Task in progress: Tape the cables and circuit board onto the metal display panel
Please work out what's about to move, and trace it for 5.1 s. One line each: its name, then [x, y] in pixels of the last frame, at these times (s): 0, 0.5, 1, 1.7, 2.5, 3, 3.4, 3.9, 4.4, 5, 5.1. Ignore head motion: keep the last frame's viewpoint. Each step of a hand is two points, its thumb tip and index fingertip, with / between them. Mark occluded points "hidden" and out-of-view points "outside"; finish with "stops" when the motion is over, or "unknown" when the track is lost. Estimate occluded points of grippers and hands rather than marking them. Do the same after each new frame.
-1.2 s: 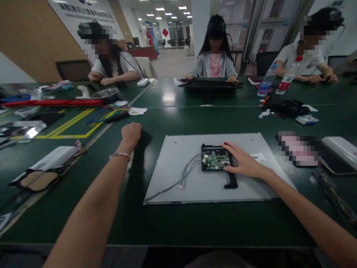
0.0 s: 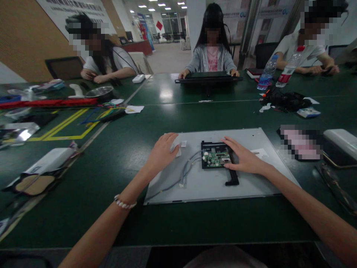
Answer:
small white tape piece: [184, 144] [184, 144] [184, 144] [181, 144] [218, 142] stops
left hand: [179, 145]/[180, 135] [182, 156]/[175, 135] [181, 158]/[173, 135] [179, 162]/[173, 134] [203, 175]/[208, 156] [203, 172]/[209, 156] [203, 172]/[209, 156] [202, 172]/[209, 156] [187, 150]/[191, 139] [175, 146]/[179, 139] [174, 144]/[178, 140]
right hand: [226, 166]/[222, 140] [225, 166]/[221, 140] [222, 150]/[215, 139] [179, 149]/[177, 140] [221, 143]/[217, 145] [220, 145]/[218, 148] [220, 141]/[217, 143] [219, 143]/[217, 144] [228, 140]/[223, 141] [228, 145]/[222, 141] [229, 144]/[223, 140]

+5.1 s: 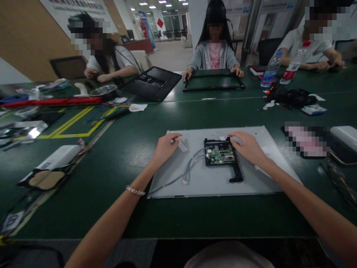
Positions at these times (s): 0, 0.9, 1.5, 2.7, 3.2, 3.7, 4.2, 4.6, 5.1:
grey metal display panel: [221, 160] [221, 160] [221, 160] [221, 160] [221, 160] [221, 160] [220, 162] [207, 163] [186, 162]
long white tape strip: [182, 145] [195, 163] [194, 163] [193, 165] [195, 168] [195, 167] [93, 158] stops
left hand: [178, 141]/[182, 136] [191, 154]/[195, 153] [190, 156]/[197, 148] [195, 163]/[191, 161] [196, 165]/[190, 160] [195, 165]/[194, 162] [236, 193]/[237, 177] [283, 209]/[271, 182] [250, 195]/[240, 176]
right hand: [233, 140]/[227, 136] [209, 175]/[199, 166] [203, 183]/[196, 173] [200, 184]/[194, 174] [209, 176]/[202, 169] [277, 151]/[273, 143] [277, 155]/[275, 143] [259, 163]/[256, 151] [239, 172]/[233, 160]

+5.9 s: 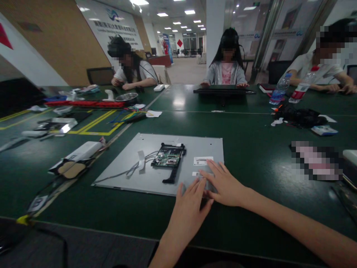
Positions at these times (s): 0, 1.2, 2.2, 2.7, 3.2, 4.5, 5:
grey metal display panel: [169, 163] [157, 161] [157, 161] [157, 161] [157, 161] [157, 161] [159, 166]
circuit board in black bracket with cables: [168, 157] [157, 152] [149, 139] [151, 136] [144, 140] stops
left hand: [207, 199]/[207, 180] [163, 163]/[158, 152] [156, 143]/[152, 140] [155, 133]/[158, 127] [126, 139]/[125, 135] [129, 137]/[126, 134] [121, 145]/[121, 145]

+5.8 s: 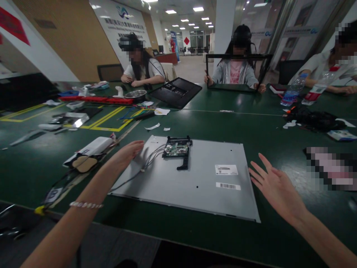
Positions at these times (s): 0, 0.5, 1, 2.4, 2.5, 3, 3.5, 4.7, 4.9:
grey metal display panel: [192, 174] [217, 177] [233, 175] [241, 175] stops
circuit board in black bracket with cables: [177, 149] [177, 149] [177, 149] [233, 160] [236, 161] stops
small white tape piece: [167, 129] [167, 129] [167, 129] [167, 129] [167, 129] [167, 129] hidden [239, 146] [239, 146]
left hand: [144, 144]/[144, 142] [165, 149]/[165, 145] [182, 152]/[181, 146] [230, 170]/[227, 142] [233, 172]/[230, 144] [233, 172]/[231, 144] [178, 130]/[177, 123] [238, 147]/[237, 149] [238, 148]/[238, 149]
right hand: [271, 166]/[261, 156] [304, 162]/[289, 157] [294, 170]/[291, 158] [265, 165]/[262, 153] stops

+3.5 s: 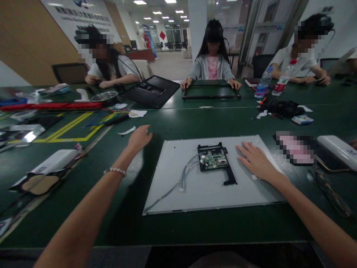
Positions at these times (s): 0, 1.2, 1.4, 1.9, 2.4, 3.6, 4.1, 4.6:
long white tape strip: [127, 132] [127, 132] [127, 132] [127, 132] [127, 132] [127, 132] [134, 129] [141, 126]
left hand: [153, 134]/[152, 127] [213, 145]/[213, 146] [214, 145]/[214, 146] [213, 150]/[210, 138] [215, 152]/[217, 144] [152, 126]/[150, 122] unknown
right hand: [240, 159]/[237, 148] [240, 157]/[237, 146] [240, 157]/[237, 146] [236, 159]/[232, 144] [229, 175]/[220, 157] [229, 169]/[222, 153] stops

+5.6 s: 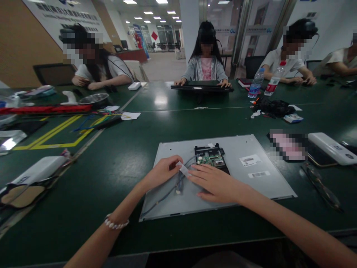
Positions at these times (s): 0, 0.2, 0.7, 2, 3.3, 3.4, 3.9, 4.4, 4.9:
long white tape strip: [184, 169] [184, 169] [186, 171] [188, 173] [183, 171] [183, 169] [188, 171] [194, 173] hidden
left hand: [180, 166]/[183, 165] [179, 166]/[183, 165] [179, 168]/[182, 171] [185, 164]/[182, 161] [183, 161]/[185, 161] [181, 160]/[183, 162] [180, 163]/[181, 164] [192, 164]/[195, 159] [207, 172]/[201, 148]
right hand: [198, 196]/[187, 179] [196, 200]/[188, 183] [195, 203]/[188, 187] [224, 161]/[221, 138] [259, 162]/[256, 151] stops

